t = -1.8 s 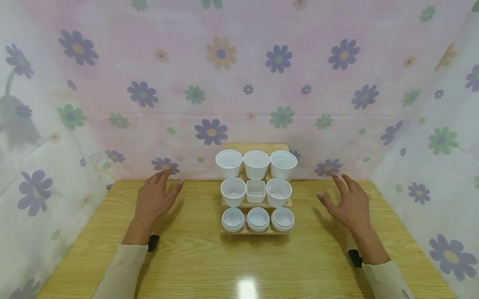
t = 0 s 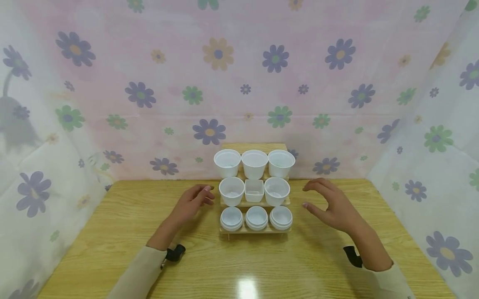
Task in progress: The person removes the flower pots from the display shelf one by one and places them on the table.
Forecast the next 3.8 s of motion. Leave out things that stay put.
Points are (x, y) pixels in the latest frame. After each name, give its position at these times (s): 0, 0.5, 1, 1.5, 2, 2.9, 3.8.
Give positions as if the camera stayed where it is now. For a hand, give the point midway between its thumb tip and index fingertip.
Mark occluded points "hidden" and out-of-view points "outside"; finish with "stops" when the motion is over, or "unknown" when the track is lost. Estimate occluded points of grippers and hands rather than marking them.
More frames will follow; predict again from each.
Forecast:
left hand: (206, 188) (213, 192) (214, 195) (217, 196) stops
right hand: (298, 198) (294, 207) (289, 216) (285, 221) (284, 223) (284, 225) (283, 228)

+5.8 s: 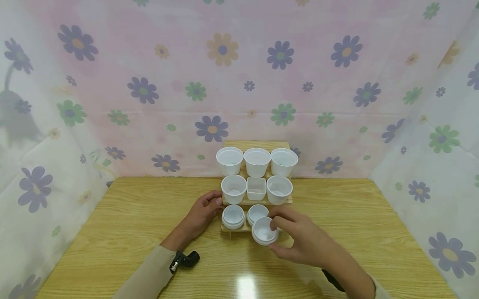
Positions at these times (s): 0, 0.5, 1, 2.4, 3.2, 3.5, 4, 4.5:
small round white flower pot: (265, 232) (255, 238) (244, 245) (235, 249) stops
right hand: (267, 240) (257, 246) (246, 253) (236, 256) (238, 251) (241, 246) (251, 234) (261, 224)

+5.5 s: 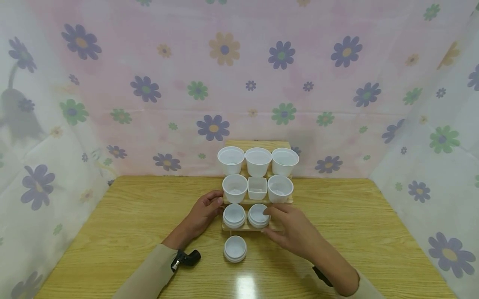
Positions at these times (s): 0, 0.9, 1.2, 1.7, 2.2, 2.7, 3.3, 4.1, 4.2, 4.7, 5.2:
small round white flower pot: (259, 216) (260, 216) (261, 217) (263, 222) (264, 229) (265, 233) (263, 238) (260, 244) stops
right hand: (259, 223) (259, 227) (260, 228) (262, 233) (263, 242) (263, 245) (263, 250) (259, 254) stops

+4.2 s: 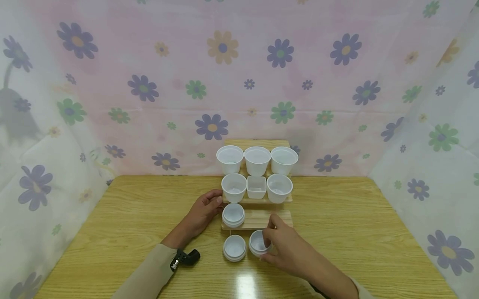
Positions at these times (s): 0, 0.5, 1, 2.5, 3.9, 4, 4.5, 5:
right hand: (259, 253) (258, 256) (258, 257) (251, 233) (236, 224) (234, 223) (229, 224) (230, 226)

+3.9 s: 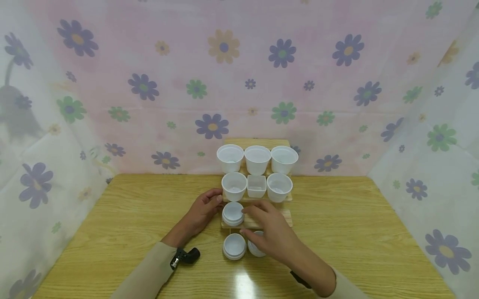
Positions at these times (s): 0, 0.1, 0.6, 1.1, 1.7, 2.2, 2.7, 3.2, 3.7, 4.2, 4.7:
small round white flower pot: (233, 213) (233, 213) (233, 215) (233, 215) (233, 214) (235, 216) (235, 218) (234, 218) (237, 217) (241, 220) (249, 221)
right hand: (236, 223) (234, 221) (229, 223) (230, 225) (230, 223) (234, 225) (233, 229) (233, 230) (237, 229) (240, 232) (248, 234)

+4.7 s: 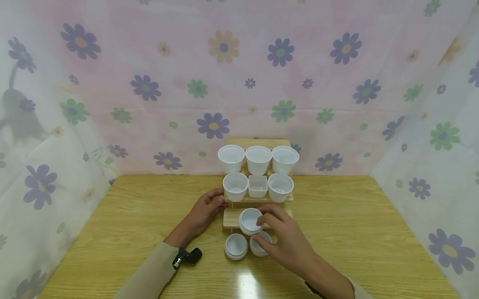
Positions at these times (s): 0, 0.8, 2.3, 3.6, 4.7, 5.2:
small round white flower pot: (251, 221) (260, 223) (281, 235) (285, 241) stops
right hand: (251, 233) (260, 235) (280, 247) (283, 252) (284, 254) (283, 248)

